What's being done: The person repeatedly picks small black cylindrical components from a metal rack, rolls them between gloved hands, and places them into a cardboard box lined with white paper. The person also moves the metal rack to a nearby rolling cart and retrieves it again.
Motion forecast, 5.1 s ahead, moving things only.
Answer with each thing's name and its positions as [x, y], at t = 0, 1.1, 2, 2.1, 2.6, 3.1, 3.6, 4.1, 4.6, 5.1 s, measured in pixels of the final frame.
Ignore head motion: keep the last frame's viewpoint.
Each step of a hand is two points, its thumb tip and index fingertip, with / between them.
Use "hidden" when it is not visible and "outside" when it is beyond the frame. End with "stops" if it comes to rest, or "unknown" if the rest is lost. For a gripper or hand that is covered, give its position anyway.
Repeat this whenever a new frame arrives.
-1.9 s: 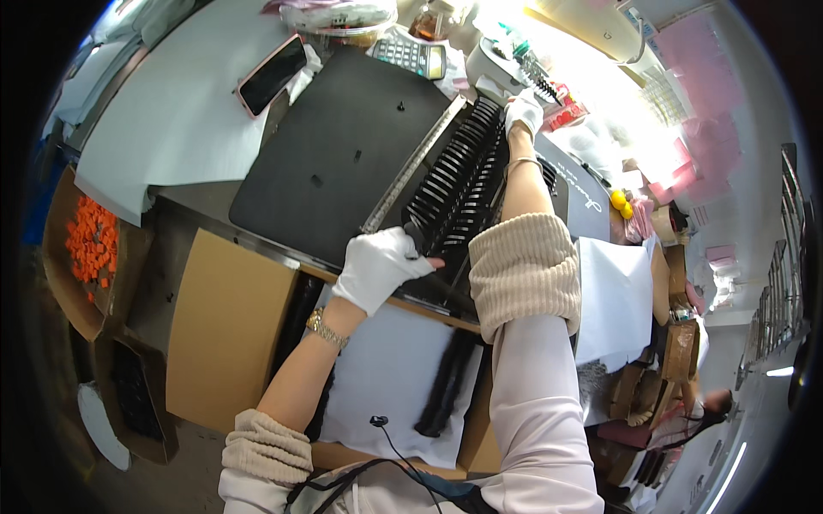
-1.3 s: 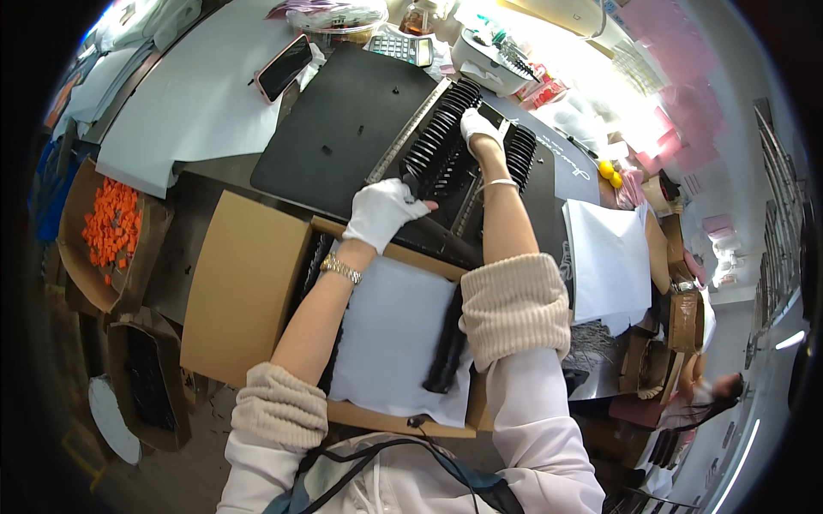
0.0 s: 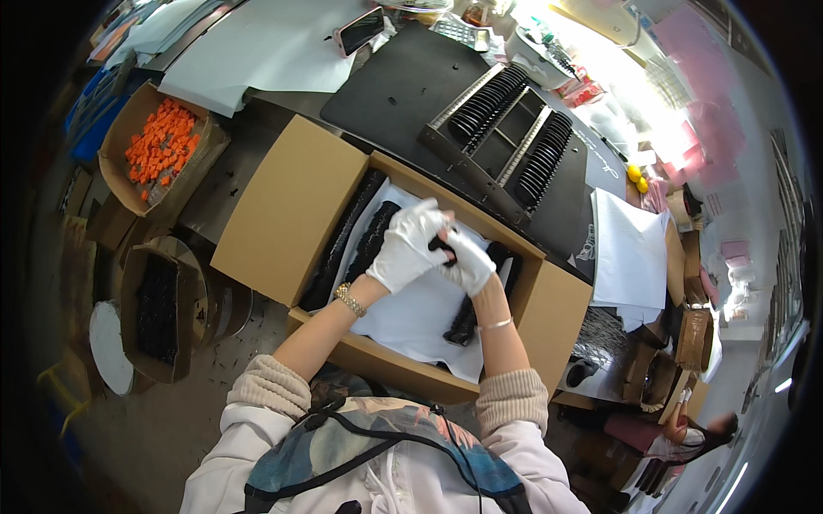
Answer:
bunch of black lenses: [441, 244] [437, 257] [410, 200] [411, 199] [414, 198] [399, 190] [409, 189] hidden hidden hidden
bunch of black lenses: [543, 161] [543, 161] [543, 161] [543, 161] [543, 161] [543, 161] [543, 161] [543, 161] [528, 151] [519, 154]
left hand: [451, 255]/[448, 221] [446, 267]/[444, 249] [389, 212]/[396, 204] [388, 212]/[395, 204] [403, 198]/[398, 198] [384, 195]/[387, 183] [401, 196]/[409, 179] [544, 162]/[548, 140] [580, 97]/[563, 109] [564, 133]/[537, 125]
right hand: [438, 226]/[433, 224] [442, 262]/[431, 247] [420, 214]/[433, 203] [416, 212]/[434, 204] [424, 213]/[433, 202] [421, 209]/[421, 198] [414, 208]/[432, 194] [499, 187]/[514, 186] [480, 197]/[502, 189] [486, 192]/[507, 184]

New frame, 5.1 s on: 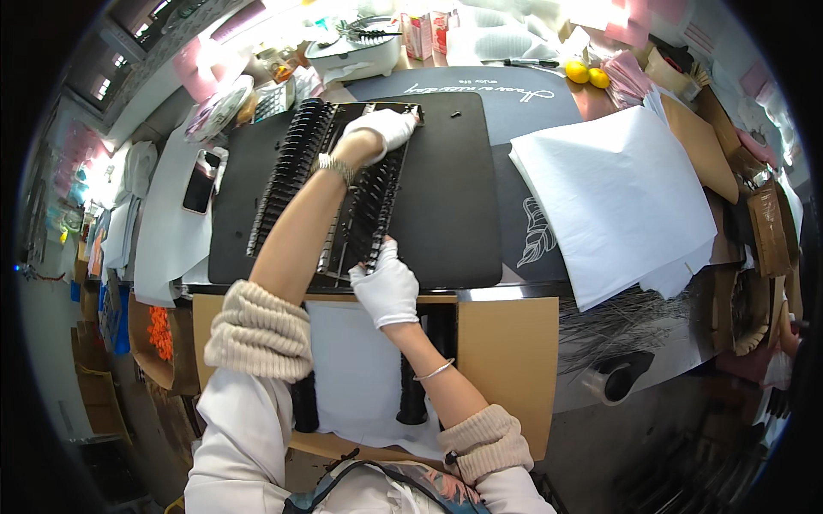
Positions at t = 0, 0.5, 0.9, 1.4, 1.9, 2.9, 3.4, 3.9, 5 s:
bunch of black lenses: [375, 193] [378, 238] [380, 232] [374, 258] [324, 259] [379, 265] [346, 381] [346, 362] [359, 391]
single black lens: hidden hidden hidden hidden hidden hidden [414, 104] [403, 197] [383, 400]
left hand: [420, 115]/[398, 127] [390, 218]/[384, 215] [380, 264]/[388, 244] [369, 278]/[386, 251] [332, 252]/[328, 235] [405, 278]/[404, 249] [365, 385]/[365, 375] [335, 352]/[363, 344] [374, 390]/[376, 374]
right hand: [355, 268]/[386, 234] [356, 245]/[372, 221] [389, 221]/[381, 216] [377, 253]/[394, 247] [364, 257]/[405, 225] [472, 177]/[473, 173] [421, 110]/[411, 108] [426, 194]/[415, 197] [381, 402]/[380, 402]

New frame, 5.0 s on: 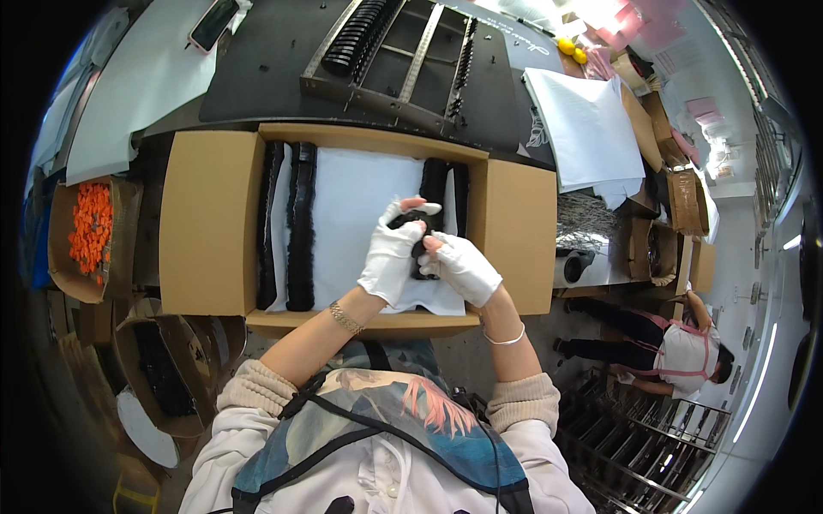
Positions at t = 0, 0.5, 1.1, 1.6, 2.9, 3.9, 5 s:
bunch of black lenses: [411, 225] [432, 281] [423, 273] [441, 280] [425, 287] stops
bunch of black lenses: [356, 32] [356, 32] [356, 32] [356, 32] [356, 32] [361, 51] [352, 70]
left hand: [419, 228]/[423, 210] [436, 271]/[443, 270] [426, 268]/[434, 265] [418, 268]/[429, 263] [332, 75]/[331, 55] outside [384, 45]/[361, 51]
right hand: [429, 239]/[416, 247] [433, 285]/[422, 270] [436, 269]/[413, 269] [446, 278]/[432, 274] [406, 85]/[420, 61] [396, 79]/[405, 86] [335, 90]/[350, 85]

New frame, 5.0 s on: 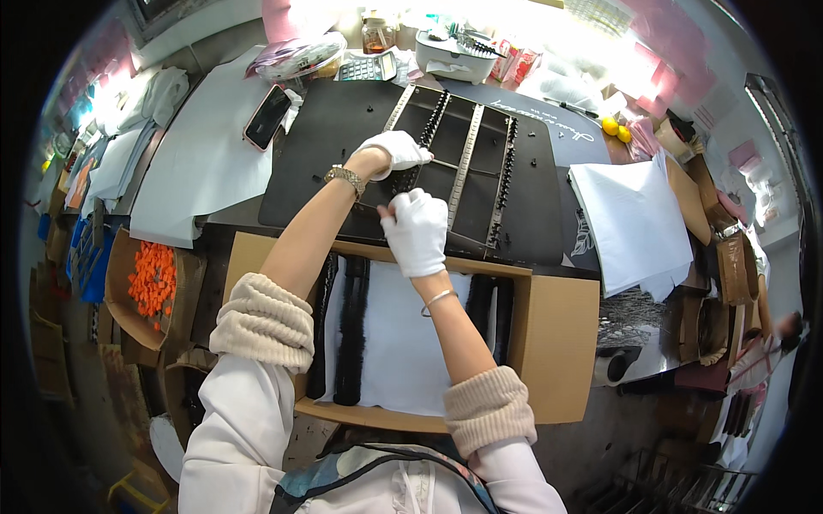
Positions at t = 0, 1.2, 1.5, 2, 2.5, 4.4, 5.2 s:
bunch of black lenses: [403, 177] [402, 191] [402, 187] [440, 357] [472, 410] [462, 408] [462, 407]
left hand: [429, 157]/[409, 160] [395, 204]/[411, 183] [415, 199]/[418, 183] [449, 360]/[452, 346] [452, 407]/[437, 409] [449, 418]/[442, 411] [428, 393]/[425, 391]
right hand: [383, 211]/[396, 208] [423, 212]/[422, 202] [435, 219]/[444, 198] [443, 367]/[441, 368] [475, 420]/[482, 397] [478, 412]/[481, 410] [457, 400]/[450, 390]

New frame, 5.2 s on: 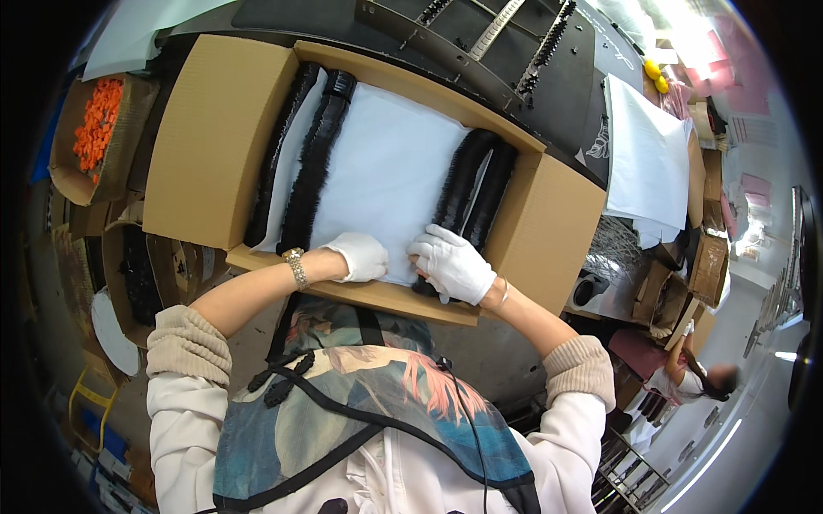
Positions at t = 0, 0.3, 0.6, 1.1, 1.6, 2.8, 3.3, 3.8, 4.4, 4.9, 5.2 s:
metal slotted rack: [469, 36] [469, 36] [469, 36] [469, 36] [469, 36] [469, 36] [469, 36] [469, 36] [479, 2] outside hidden
white paper sheet: [646, 157] [646, 157] [646, 157] [646, 157] [646, 157] [627, 147] [497, 182] [391, 176] [387, 183] stops
left hand: [388, 258]/[384, 255] [454, 149]/[459, 135] [466, 156]/[472, 135] [472, 164]/[466, 137] [371, 238]/[373, 233] [302, 181]/[305, 151] [395, 198]/[402, 192] [345, 176]/[326, 121] [392, 147]/[401, 136] outside outside
right hand: [422, 272]/[416, 258] [496, 174]/[498, 157] [484, 158]/[493, 147] [522, 169]/[520, 154] [424, 277]/[416, 244] [622, 174]/[619, 177] [419, 236]/[428, 218] [412, 241]/[434, 193] [492, 12]/[496, 21] outside unknown

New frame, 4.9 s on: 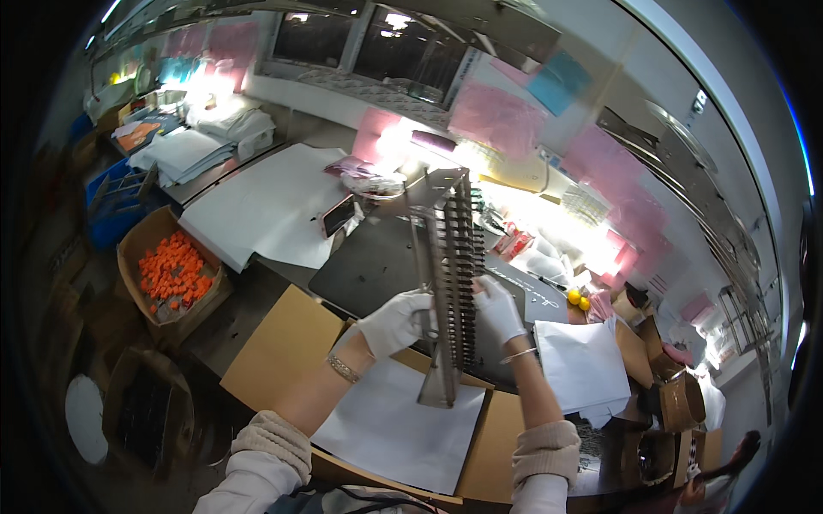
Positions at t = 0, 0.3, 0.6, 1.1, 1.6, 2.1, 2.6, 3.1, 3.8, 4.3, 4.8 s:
metal slotted rack: [445, 285] [421, 259] [391, 256] [351, 251] [122, 388] [103, 388] [123, 393] [291, 282] outside hidden hidden
thin metal wires: hidden hidden hidden hidden hidden [143, 370] [353, 392] [564, 455] hidden hidden hidden
left hand: [428, 290]/[435, 299] [439, 299]/[428, 304] [418, 284]/[410, 289] [358, 278]/[356, 275] [132, 413]/[133, 415] [109, 404]/[106, 403] [116, 396]/[114, 392] [237, 325]/[230, 324] outside unknown
right hand: [481, 274]/[477, 281] [480, 243]/[488, 209] [410, 220]/[421, 192] [485, 196]/[464, 207] [230, 255]/[231, 259] [150, 360]/[157, 361] [367, 331]/[364, 334] [586, 456]/[581, 461] outside unknown

